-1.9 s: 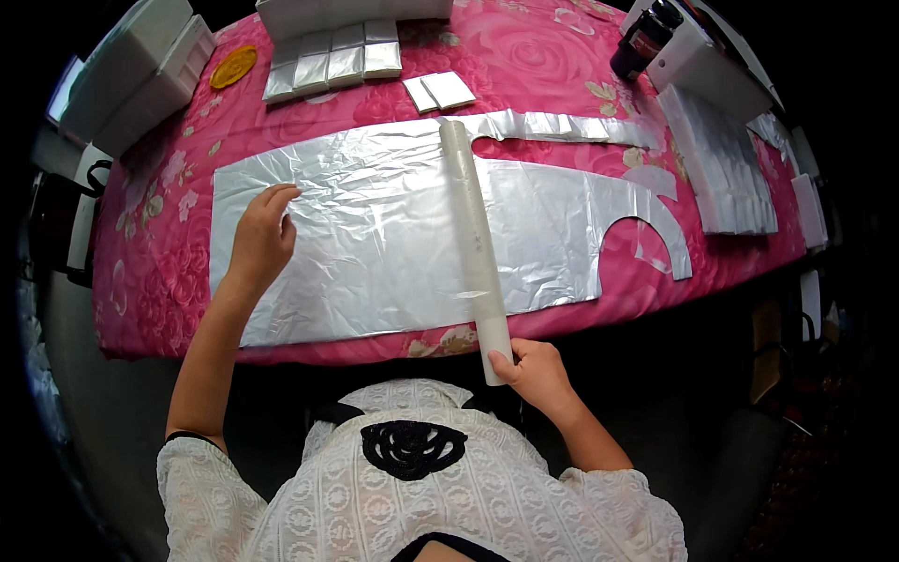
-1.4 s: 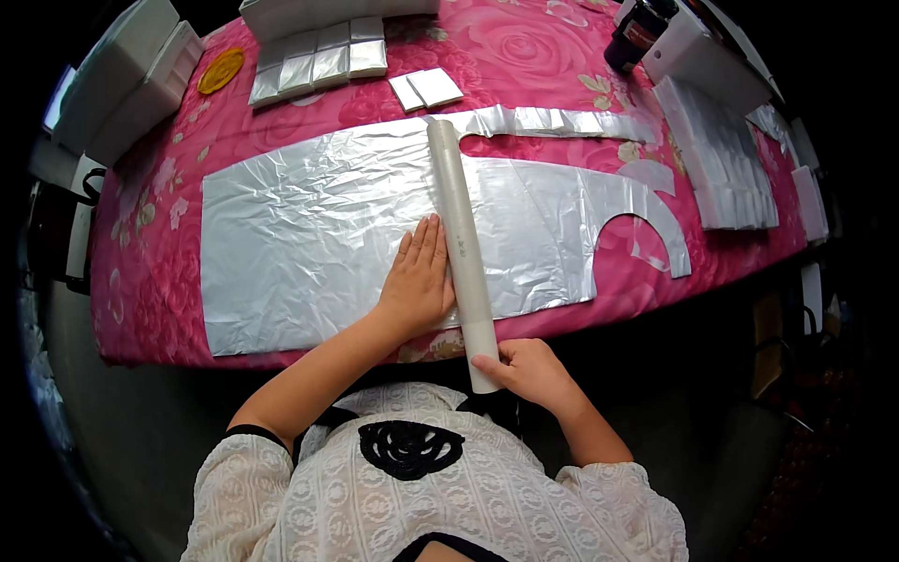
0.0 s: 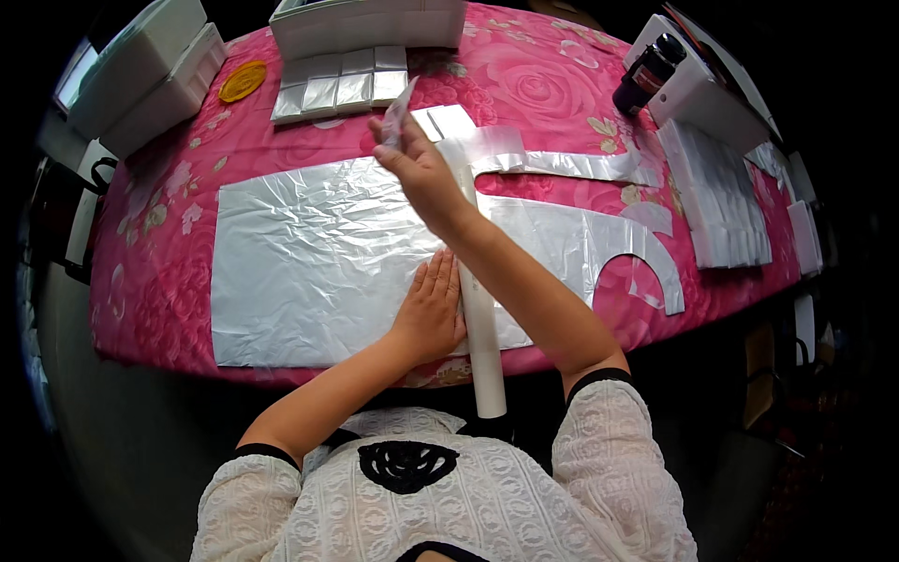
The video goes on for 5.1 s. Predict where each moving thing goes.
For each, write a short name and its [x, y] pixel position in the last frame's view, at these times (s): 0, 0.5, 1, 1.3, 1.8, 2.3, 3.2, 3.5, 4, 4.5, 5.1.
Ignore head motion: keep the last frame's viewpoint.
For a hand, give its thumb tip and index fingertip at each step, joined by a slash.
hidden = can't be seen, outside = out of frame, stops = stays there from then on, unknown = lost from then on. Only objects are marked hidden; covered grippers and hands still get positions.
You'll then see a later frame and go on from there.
white plastic tube: [476, 281] [476, 281] [477, 278] [481, 286] [480, 280] [461, 283] [306, 292] [245, 296] [233, 293] [229, 302] [311, 279]
thin translucent plastic apron: [405, 257] [362, 242] [378, 260] [386, 256] [394, 255] [374, 269] [314, 268] [262, 270] [250, 268] [244, 255] [327, 235]
left hand: [462, 313]/[454, 260] [449, 341]/[445, 289] [323, 355]/[326, 317] [456, 293]/[454, 253] [460, 315]/[459, 237] [317, 351]/[328, 304] [235, 393]/[234, 360] [250, 400]/[241, 372] [269, 392]/[209, 359] [253, 411]/[278, 382] [311, 386]/[332, 368]
right hand: [379, 150]/[389, 109] [228, 366]/[189, 315] [478, 333]/[472, 290] [481, 340]/[475, 300] [481, 342]/[476, 301] [435, 359]/[425, 313] [299, 352]/[277, 325] [217, 330]/[197, 316] [218, 313]/[200, 279] [196, 272]/[217, 250] [280, 287]/[297, 259]

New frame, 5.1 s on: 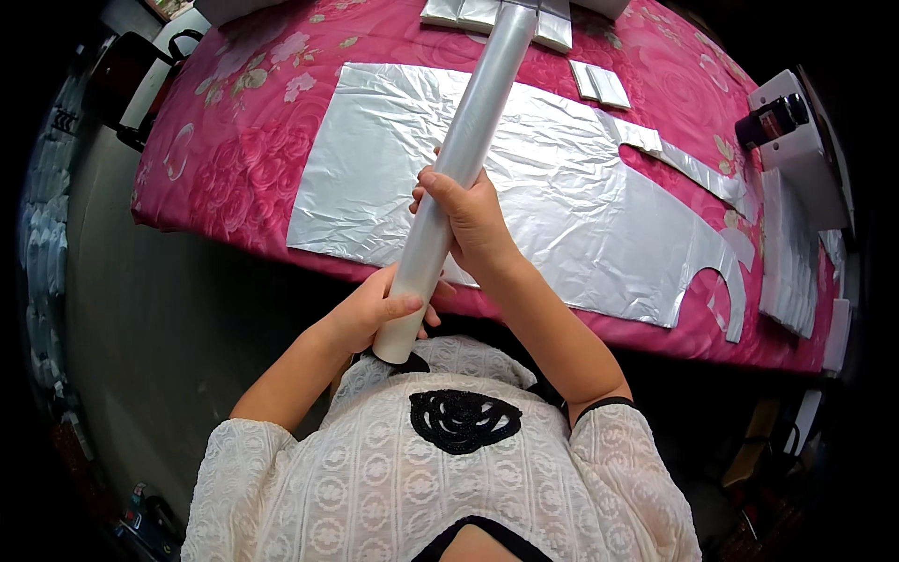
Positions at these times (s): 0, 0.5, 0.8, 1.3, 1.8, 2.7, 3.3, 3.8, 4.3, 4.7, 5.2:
white plastic tube: [454, 178] [453, 271] [449, 270] [389, 320] [476, 266] [524, 204] [515, 239] [521, 119] stops
thin translucent plastic apron: [469, 143] [472, 252] [470, 248] [543, 208] [522, 206] [508, 216] [498, 215] [497, 219] [498, 226] [499, 226] [509, 182]
left hand: [422, 293]/[436, 280] [395, 333]/[423, 331] [382, 329]/[420, 340] [330, 378]/[354, 369] [368, 276]/[389, 242] [489, 343]/[505, 278] [476, 323]/[506, 294] [468, 324]/[499, 300] [464, 300]/[496, 276] [470, 259]/[492, 227] [502, 257]/[504, 199]
right hand: [423, 175]/[433, 155] [568, 142]/[562, 140] [543, 162]/[536, 171] [625, 142]/[623, 147] [589, 129]/[586, 132] [545, 229]/[539, 190] [541, 255]/[524, 220] [539, 141]/[524, 107] [512, 283]/[495, 251] [518, 256]/[508, 237] [517, 206]/[519, 222]

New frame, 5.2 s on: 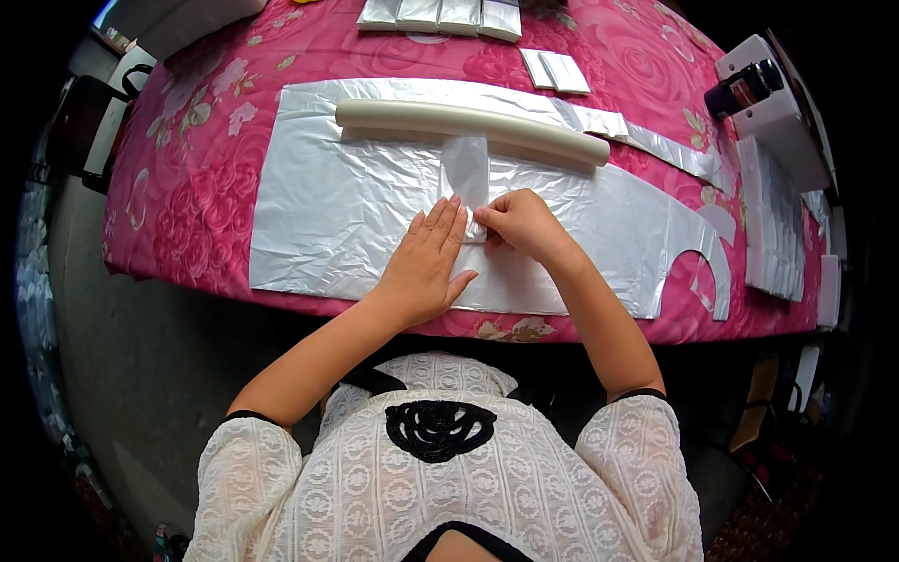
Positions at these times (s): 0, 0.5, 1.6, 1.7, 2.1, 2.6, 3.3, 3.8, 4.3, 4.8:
thin translucent plastic apron: [465, 190] [462, 185] [465, 251] [463, 248] [459, 224] [466, 227] [464, 231] [377, 335] [416, 336] [429, 331]
left hand: [467, 270]/[462, 210] [462, 269]/[459, 214] [436, 297]/[456, 270] [438, 283]/[451, 257] [446, 237]/[417, 190] [467, 251]/[463, 189] [457, 276]/[443, 223] [384, 330]/[391, 333] [394, 332]/[394, 328] [399, 322]/[407, 308]
right hand: [476, 214]/[482, 229] [475, 234]/[468, 194] [486, 275]/[475, 265] [483, 260]/[477, 253] [476, 229]/[484, 243] [479, 233]/[483, 245] [478, 237]/[485, 212] [361, 323]/[365, 266] [417, 323]/[419, 315] [442, 323]/[445, 312]

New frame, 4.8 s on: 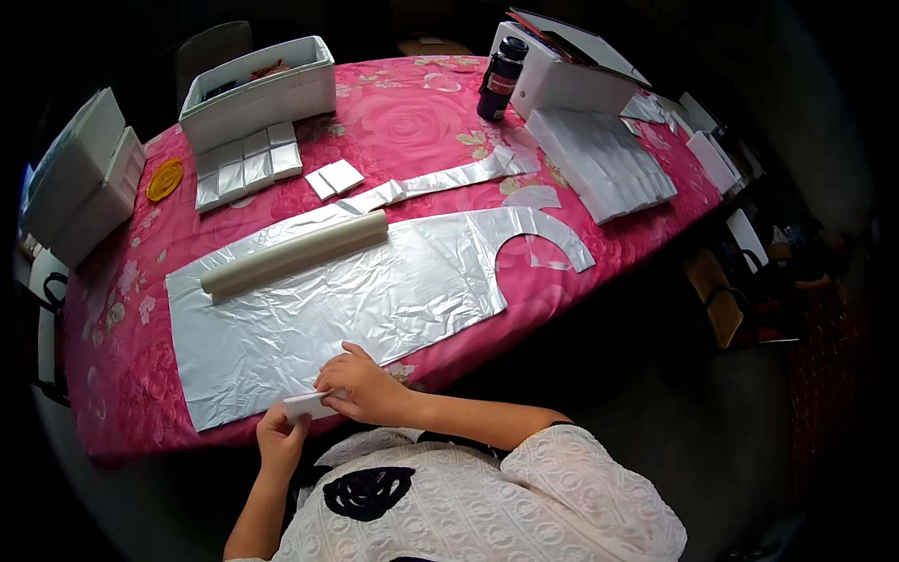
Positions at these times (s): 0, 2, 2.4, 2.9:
white plastic tube: [296, 253] [365, 308] [366, 308] [372, 306]
thin translucent plastic apron: [308, 406] [348, 171] stops
left hand: [307, 419]/[306, 405] [348, 368]/[340, 339] [378, 345]/[351, 297] [391, 341]/[368, 288]
right hand: [328, 403]/[324, 393] [388, 364]/[390, 313] [388, 336]/[385, 301] [486, 251]/[489, 224]

